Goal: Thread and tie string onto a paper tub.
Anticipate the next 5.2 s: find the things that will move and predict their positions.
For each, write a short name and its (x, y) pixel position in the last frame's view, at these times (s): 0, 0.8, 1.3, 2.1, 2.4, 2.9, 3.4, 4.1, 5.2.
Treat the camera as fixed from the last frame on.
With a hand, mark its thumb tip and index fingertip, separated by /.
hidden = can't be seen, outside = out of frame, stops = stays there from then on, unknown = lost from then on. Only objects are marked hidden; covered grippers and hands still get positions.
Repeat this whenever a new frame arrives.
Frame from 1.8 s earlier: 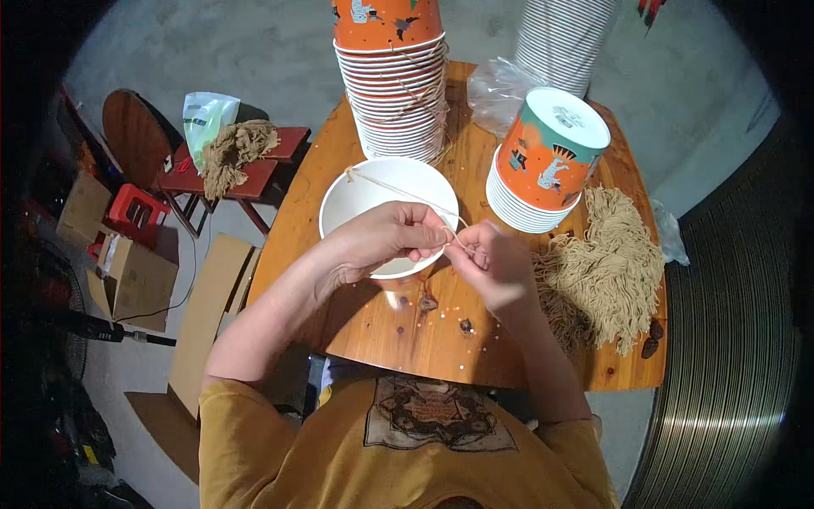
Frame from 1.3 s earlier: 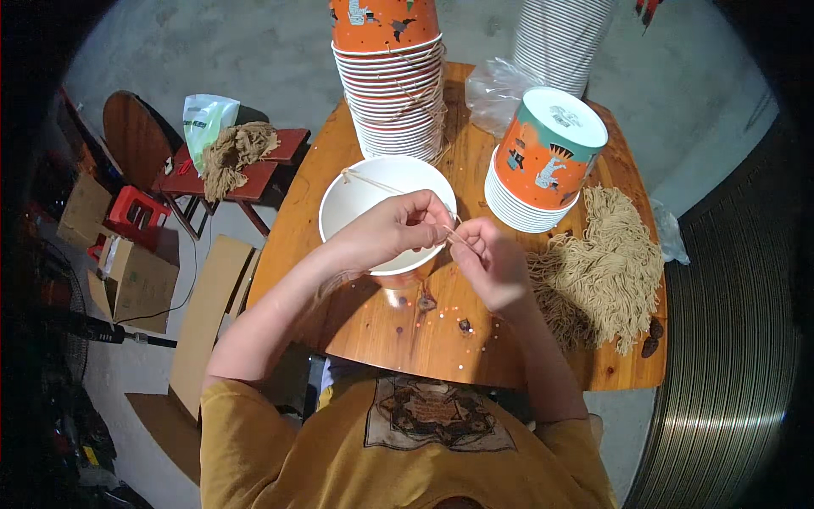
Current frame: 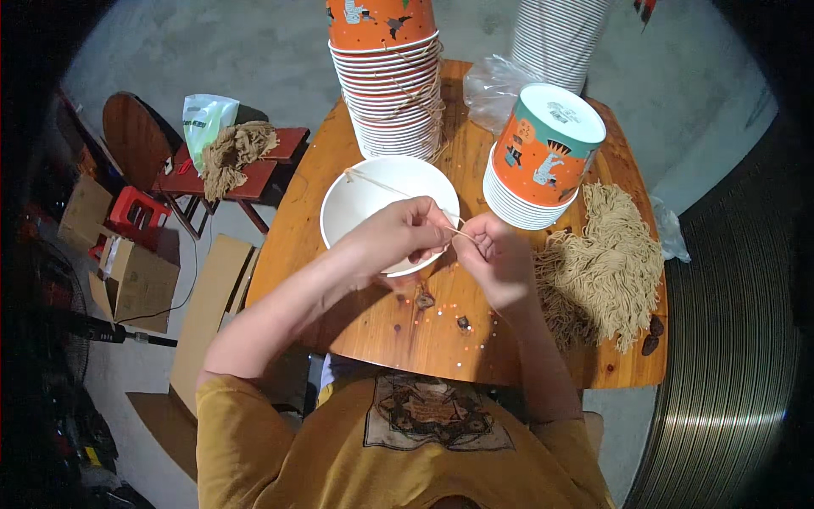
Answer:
piece of tan string: (402, 195) (387, 193) (392, 193) (399, 198) (404, 198) (407, 199) (404, 196) (421, 214) (408, 204)
left hand: (446, 235)/(441, 237) (438, 242)/(440, 228) (437, 247)/(435, 228) (442, 247)/(438, 241) (437, 250)/(430, 245) (433, 250)/(425, 241) (437, 250)/(431, 239) (442, 249)/(436, 223) (446, 259)/(443, 234)
right hand: (453, 243)/(460, 237) (463, 232)/(456, 235) (450, 246)/(456, 239) (448, 246)/(455, 244) (449, 248)/(457, 243) (450, 254)/(460, 244) (452, 253)/(463, 243) (459, 258)/(463, 245) (455, 256)/(457, 254)

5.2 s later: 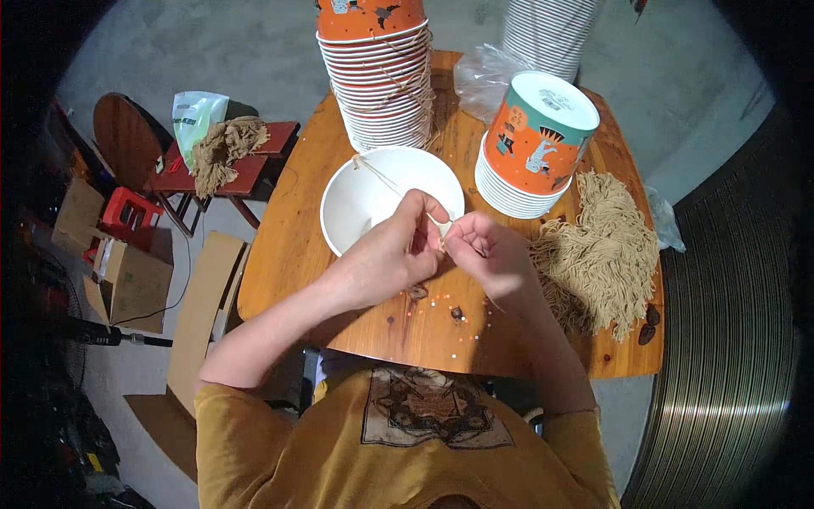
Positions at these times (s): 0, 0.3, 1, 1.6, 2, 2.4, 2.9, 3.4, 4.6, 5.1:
orange paper tub with white interior: (392, 207) (388, 206) (388, 206) (393, 207) (393, 208) (413, 211) (408, 205) (422, 207) (439, 213) (440, 223)
piece of tan string: (399, 193) (404, 192) (406, 193) (408, 194) (433, 202) (414, 225) (424, 172) (411, 215) (445, 208) (431, 219)
left hand: (438, 248)/(436, 223) (429, 243)/(427, 225) (427, 236)/(422, 234) (426, 236)/(422, 227) (424, 258)/(411, 243) (391, 273)/(390, 262) (412, 244)/(401, 240) (410, 281)/(408, 267) (438, 290)/(438, 277) (435, 177)/(442, 165)
right hand: (448, 245)/(450, 244) (450, 244)/(450, 243) (455, 248)/(455, 245) (452, 248)/(460, 239) (477, 250)/(480, 241) (427, 214)/(431, 204) (419, 209)/(424, 206) (424, 199)/(435, 196) (456, 175)/(466, 181) (483, 173)/(480, 169)

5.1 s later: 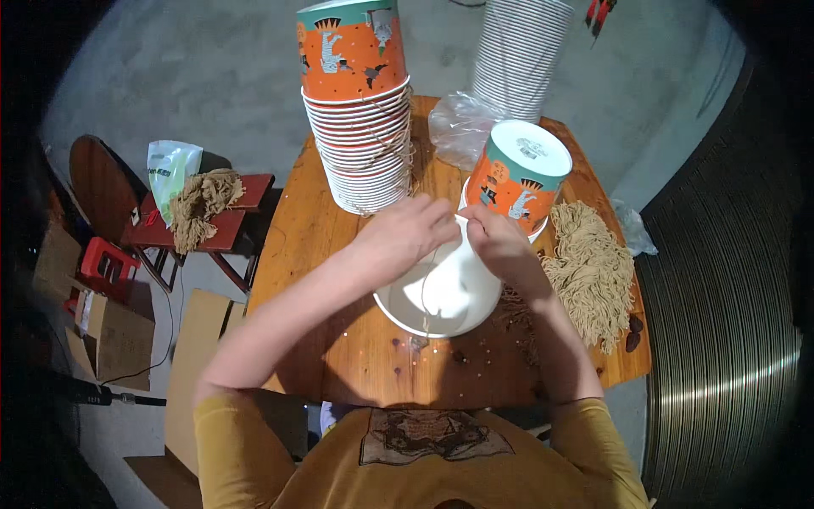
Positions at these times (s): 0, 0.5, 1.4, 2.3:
orange paper tub with white interior: (436, 276) (429, 276) (430, 278) (425, 295)
piece of tan string: (427, 274) (422, 286) (444, 258) (440, 251)
left hand: (429, 234)/(435, 222) (436, 248)/(443, 236) (432, 307)/(430, 299) (391, 299)/(387, 283)
right hand: (471, 226)/(467, 221) (467, 231)/(463, 222) (445, 226)/(446, 213) (494, 227)/(465, 220)

